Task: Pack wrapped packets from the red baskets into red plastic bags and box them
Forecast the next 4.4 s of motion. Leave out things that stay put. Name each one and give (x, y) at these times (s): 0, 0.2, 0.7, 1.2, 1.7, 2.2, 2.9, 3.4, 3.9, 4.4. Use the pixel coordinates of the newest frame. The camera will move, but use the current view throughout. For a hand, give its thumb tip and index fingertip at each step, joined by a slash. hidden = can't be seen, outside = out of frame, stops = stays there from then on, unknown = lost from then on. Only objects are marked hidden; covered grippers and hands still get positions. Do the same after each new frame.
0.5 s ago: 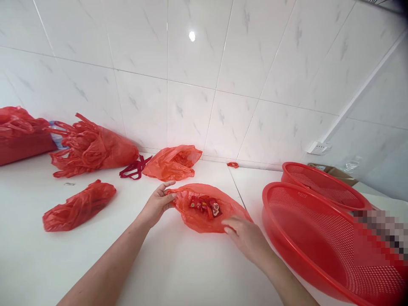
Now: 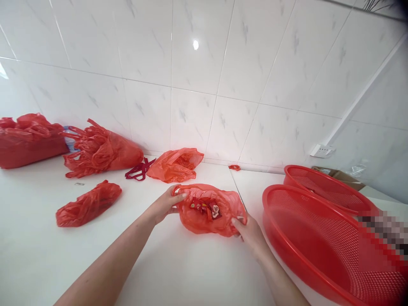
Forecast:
red plastic bag: (209, 211) (212, 190) (207, 203) (202, 199) (205, 204) (203, 201) (205, 201) (205, 206) (205, 212) (207, 211)
handful of wrapped packets: (205, 208) (203, 198) (200, 208) (201, 209) hidden hidden hidden hidden hidden hidden
left hand: (186, 194)/(187, 189) (187, 176)/(186, 171) (169, 203)/(171, 177) (191, 208)/(194, 192) (184, 185)/(187, 187) (189, 183)/(196, 184) (188, 183)/(188, 186) (192, 185)/(192, 187) (206, 195)/(205, 199) (202, 194)/(205, 187)
right hand: (233, 218)/(234, 215) (243, 188)/(243, 187) (250, 217)/(250, 203) unknown

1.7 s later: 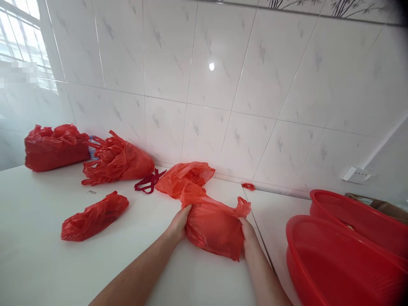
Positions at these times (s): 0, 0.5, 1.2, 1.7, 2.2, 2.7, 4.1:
red plastic bag: (215, 227) (213, 223) (215, 223) (215, 230) (214, 238) (217, 237) (219, 232)
left hand: (193, 201)/(195, 204) (199, 201)/(206, 202) (198, 199)/(197, 203) (202, 203)/(202, 204) (216, 216)/(216, 222) (212, 214)/(216, 206) (215, 213)/(211, 215)
right hand: (236, 210)/(231, 211) (225, 202)/(220, 205) (230, 202)/(226, 210) (236, 196)/(219, 206) (211, 207)/(206, 209) (219, 204)/(215, 210) (220, 211)/(217, 206)

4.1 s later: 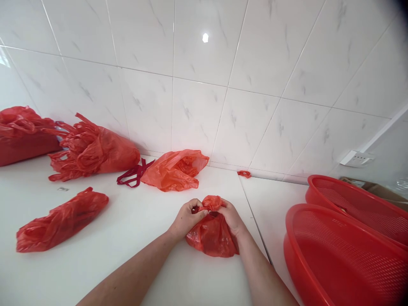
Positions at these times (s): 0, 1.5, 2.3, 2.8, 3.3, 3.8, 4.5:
red plastic bag: (212, 231) (207, 210) (200, 220) (197, 217) (203, 213) (206, 214) (212, 213)
left hand: (207, 211)/(203, 212) (193, 198)/(183, 186) (197, 204)/(193, 190) (183, 192)/(187, 187) (180, 191)/(182, 201) (198, 205)/(194, 191) (193, 196)/(200, 201)
right hand: (214, 206)/(210, 201) (233, 196)/(234, 189) (216, 202)/(216, 196) (225, 207)/(225, 209) (237, 201)/(238, 203) (229, 208)/(226, 202) (229, 196)/(229, 197)

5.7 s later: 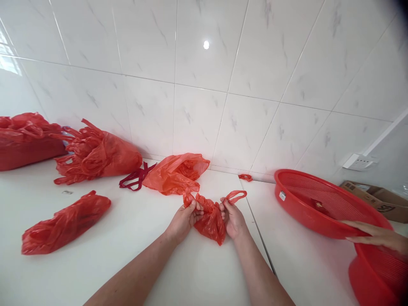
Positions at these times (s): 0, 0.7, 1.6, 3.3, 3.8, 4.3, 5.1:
red plastic bag: (210, 219) (195, 228) (91, 199) stops
handful of wrapped packets: (319, 206) (319, 206) (319, 206) hidden hidden (291, 245) (291, 245)
left hand: (197, 201)/(199, 209) (187, 223)/(195, 217) (159, 222)/(160, 206) (172, 219)/(174, 207) (173, 221)/(173, 207) (181, 198)/(184, 186) (178, 193)/(174, 184)
right hand: (224, 200)/(223, 200) (215, 216)/(211, 204) (205, 216)/(202, 210) unknown

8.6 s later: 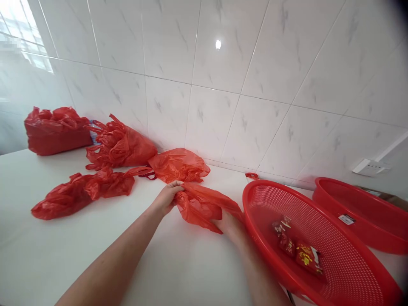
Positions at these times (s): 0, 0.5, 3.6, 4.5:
red plastic bag: (205, 207) (211, 214) (212, 202) (203, 204)
handful of wrapped packets: (298, 247) (298, 247) hidden (207, 202)
left hand: (187, 189)/(185, 187) (199, 211)/(207, 206) (189, 195)/(181, 182) (186, 197)/(183, 184)
right hand: (217, 207)/(214, 203) (217, 218)/(215, 202) unknown

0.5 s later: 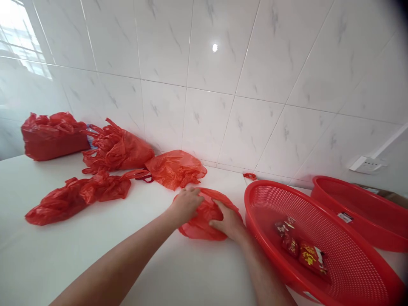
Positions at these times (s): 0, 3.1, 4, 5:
red plastic bag: (207, 215) (208, 203) (199, 205) (207, 197)
handful of wrapped packets: (302, 248) hidden (203, 203) (201, 198)
left hand: (194, 213)/(202, 207) (184, 197)/(177, 183) (182, 199)/(179, 186) (186, 161)/(186, 159)

